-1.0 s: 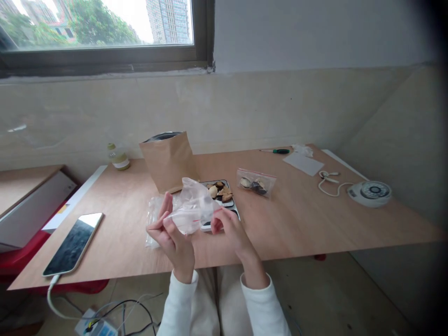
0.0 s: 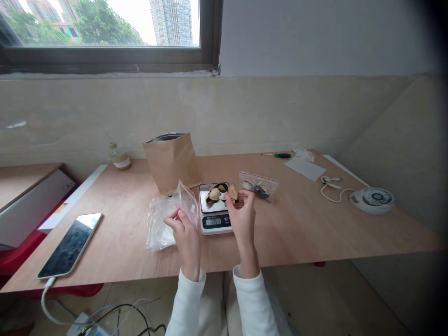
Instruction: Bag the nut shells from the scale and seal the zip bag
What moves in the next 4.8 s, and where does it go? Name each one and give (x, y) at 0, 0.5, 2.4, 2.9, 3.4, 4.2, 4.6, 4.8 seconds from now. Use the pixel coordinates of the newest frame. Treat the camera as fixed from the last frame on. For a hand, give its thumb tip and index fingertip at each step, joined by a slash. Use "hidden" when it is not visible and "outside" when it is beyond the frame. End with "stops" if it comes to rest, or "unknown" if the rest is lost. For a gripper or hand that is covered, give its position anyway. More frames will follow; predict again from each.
clear zip bag with red seal: (188, 205) (193, 204) hidden (195, 203) (203, 202) (216, 202) (218, 215) (218, 218)
pile of tan and dark nut shells: (221, 194) (195, 214) hidden (194, 203) (202, 205) (215, 207) (219, 224) (219, 226)
right hand: (227, 195)/(235, 193) (205, 203)/(200, 198) (204, 184)/(196, 177) (218, 187)/(214, 186) (209, 183)/(200, 179) (241, 204)/(227, 201) (246, 207)/(234, 201) (244, 207)/(238, 197)

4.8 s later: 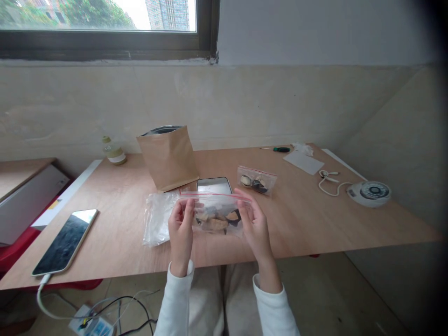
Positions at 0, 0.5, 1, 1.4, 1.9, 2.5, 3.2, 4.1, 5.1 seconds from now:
clear zip bag with red seal: (216, 214) (216, 213) (215, 213) (209, 213) (223, 215) (208, 212) (217, 218) (214, 219) (210, 224)
left hand: (194, 201)/(198, 205) (193, 200)/(196, 206) (192, 202)/(195, 206) (187, 203)/(191, 205) (200, 204)/(205, 206) (175, 204)/(178, 205) (182, 204)/(188, 206) (183, 209)/(186, 212) (192, 216)/(195, 216)
right hand: (242, 203)/(236, 193) (179, 281)/(161, 256) (179, 266)/(170, 263) (227, 228)/(233, 222) unknown

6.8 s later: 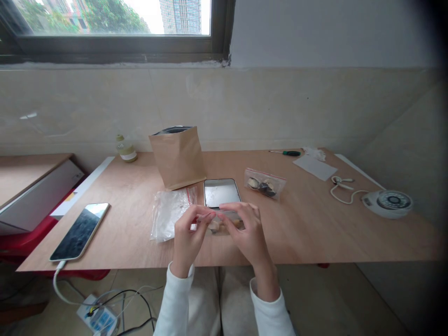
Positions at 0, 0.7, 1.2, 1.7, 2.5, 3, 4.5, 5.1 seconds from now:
left hand: (213, 215)/(212, 220) (218, 217)/(217, 221) (205, 209)/(205, 211) (190, 206)/(197, 210) (204, 211)/(207, 214) (205, 210)/(207, 210) (207, 212)/(207, 211) (208, 213)/(206, 216)
right hand: (221, 215)/(220, 212) (230, 214)/(223, 222) (230, 213)/(237, 198) (248, 205)/(245, 207) (245, 207)/(244, 209) (234, 208)/(233, 207) (228, 217)/(226, 208) (230, 213)/(229, 216)

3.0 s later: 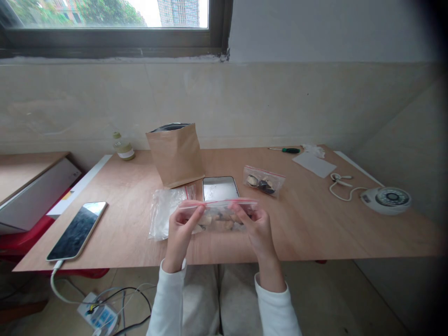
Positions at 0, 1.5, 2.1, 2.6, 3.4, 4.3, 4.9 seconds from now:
left hand: (203, 208)/(206, 209) (205, 211)/(205, 210) (206, 211)/(204, 215) (210, 214)/(209, 210) (204, 211)/(201, 216) (212, 216)/(214, 216) (204, 216)/(210, 217)
right hand: (233, 206)/(232, 205) (226, 215)/(224, 207) (228, 211)/(227, 215) (225, 215)/(222, 214) (226, 210)/(224, 202) (227, 213)/(225, 221) (218, 214)/(216, 211)

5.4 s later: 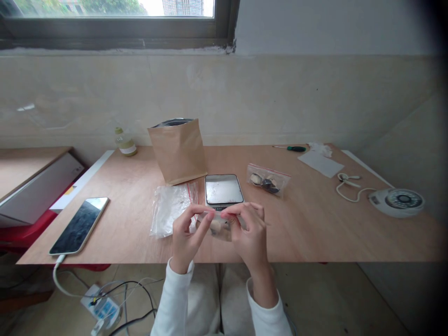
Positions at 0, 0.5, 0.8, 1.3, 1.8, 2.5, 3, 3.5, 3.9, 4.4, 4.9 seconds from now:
clear zip bag with red seal: (221, 226) (218, 227) (215, 227) (211, 225) (212, 225) (218, 224) (215, 221) (213, 221) (211, 218) (226, 216) (273, 182)
pile of tan and dark nut shells: (221, 228) (218, 230) (215, 230) (212, 229) (212, 229) (217, 229) (214, 228) (214, 227) (212, 224) (225, 222) (273, 185)
left hand: (211, 215)/(212, 214) (212, 218)/(215, 219) (208, 216)/(210, 218) (199, 212)/(200, 215) (208, 215)/(210, 216) (203, 209)/(212, 214) (194, 205)/(203, 214) (184, 203)/(193, 212) (174, 203)/(187, 211) (190, 198)/(202, 202) (176, 165)/(141, 152)
right hand: (226, 210)/(224, 221) (219, 213)/(219, 222) (216, 213)/(215, 220) (224, 214)/(216, 223) (214, 215)/(212, 218) (226, 212)/(224, 221) (230, 212)/(229, 221) (233, 213)/(234, 222) (237, 214)/(235, 216) (262, 201)/(253, 206) (303, 167)/(304, 170)

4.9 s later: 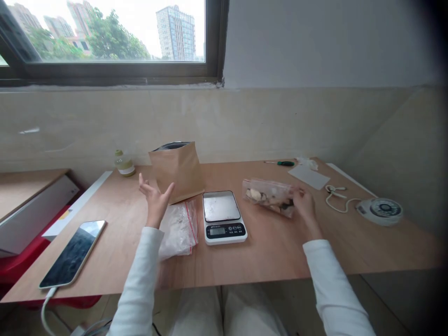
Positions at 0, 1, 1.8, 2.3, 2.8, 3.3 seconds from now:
pile of tan and dark nut shells: (269, 200) (259, 204) stops
brown kraft paper pouch: (177, 172) (178, 187) (186, 199) (186, 201) (187, 201) (185, 191)
small handful of brown nut shells: hidden hidden hidden hidden (183, 224) (233, 193)
left hand: (176, 185)/(143, 173) (171, 201)/(168, 195) stops
right hand: (294, 183)/(295, 185) (194, 195)/(184, 188) unknown

